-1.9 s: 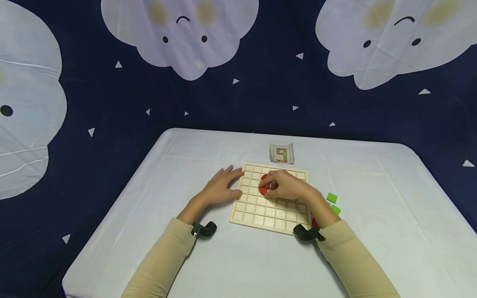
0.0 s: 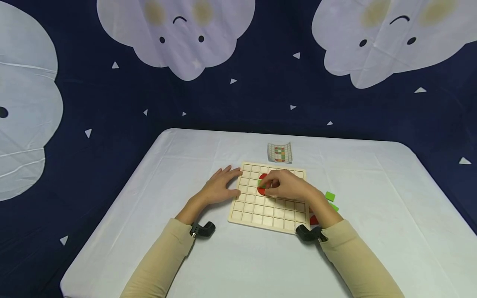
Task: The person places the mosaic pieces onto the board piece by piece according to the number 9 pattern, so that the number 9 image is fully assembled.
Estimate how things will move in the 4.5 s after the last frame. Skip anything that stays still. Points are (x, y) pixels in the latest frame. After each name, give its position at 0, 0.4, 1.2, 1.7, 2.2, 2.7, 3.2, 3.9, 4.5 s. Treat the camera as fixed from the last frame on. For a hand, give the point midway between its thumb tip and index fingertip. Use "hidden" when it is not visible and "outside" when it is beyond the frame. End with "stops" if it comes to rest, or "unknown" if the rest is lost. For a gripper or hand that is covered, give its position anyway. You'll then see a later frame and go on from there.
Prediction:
right hand: (263, 190) (273, 187) (287, 188) (297, 189) (303, 193) (307, 191) (312, 192) (314, 194) (313, 197)

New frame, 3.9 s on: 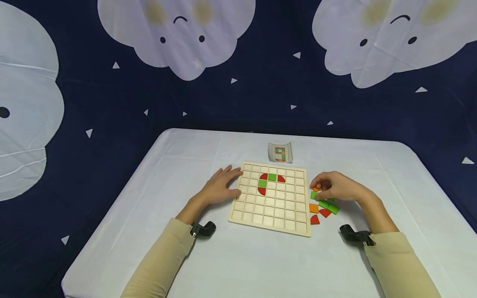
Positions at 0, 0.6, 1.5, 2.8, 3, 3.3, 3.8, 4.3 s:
green square mosaic piece: (315, 195) (314, 195) (309, 191) (293, 191) (292, 190) (291, 190) (288, 186) (281, 185)
right hand: (315, 194) (314, 197) (307, 193) (292, 192) (290, 192) (290, 191) (286, 187) (280, 185)

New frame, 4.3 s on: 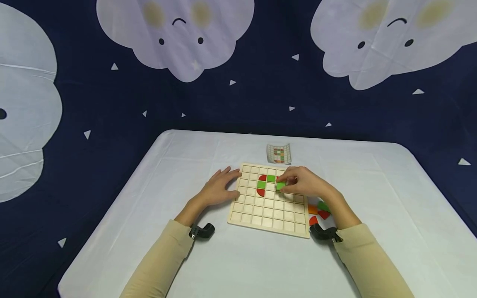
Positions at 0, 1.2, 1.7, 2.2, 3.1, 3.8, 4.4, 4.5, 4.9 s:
green square mosaic piece: (280, 186) (274, 193) (270, 194) stops
right hand: (279, 187) (271, 194) (268, 195) (268, 195) (276, 189) (288, 188) (297, 188) (298, 188) (306, 190)

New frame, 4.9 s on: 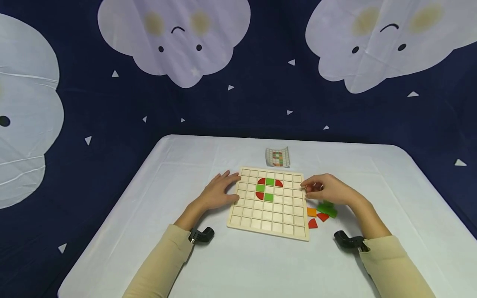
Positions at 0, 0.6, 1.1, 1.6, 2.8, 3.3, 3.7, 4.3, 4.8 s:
green square mosaic piece: (328, 201) (328, 201) (328, 201) (326, 199) (321, 194) (310, 192) (305, 191) (295, 189) (287, 186)
right hand: (304, 192) (319, 196) (322, 196) (326, 200) (321, 195) (310, 192) (303, 192) (293, 189) (286, 186)

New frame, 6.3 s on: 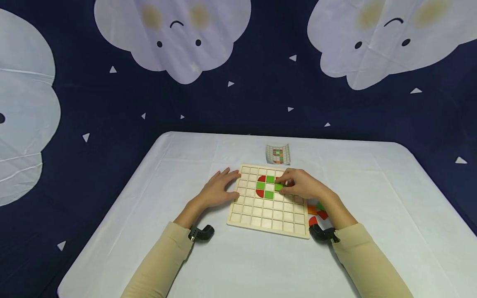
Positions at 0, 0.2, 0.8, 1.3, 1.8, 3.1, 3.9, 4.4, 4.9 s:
right hand: (278, 188) (277, 188) (278, 188) (278, 188) (280, 188) (310, 183) (312, 187) stops

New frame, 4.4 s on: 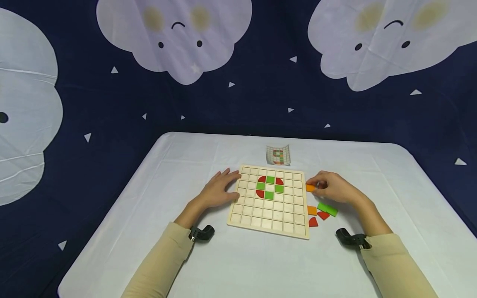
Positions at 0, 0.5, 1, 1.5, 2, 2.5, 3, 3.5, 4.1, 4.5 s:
orange square mosaic piece: (311, 188) (310, 187) (310, 186) (304, 186) (299, 185) (294, 187) (289, 189) (285, 192) (282, 194) (281, 195)
right hand: (311, 189) (310, 188) (310, 186) (305, 186) (299, 186) (294, 188) (290, 191) (285, 193) (282, 196) (280, 196)

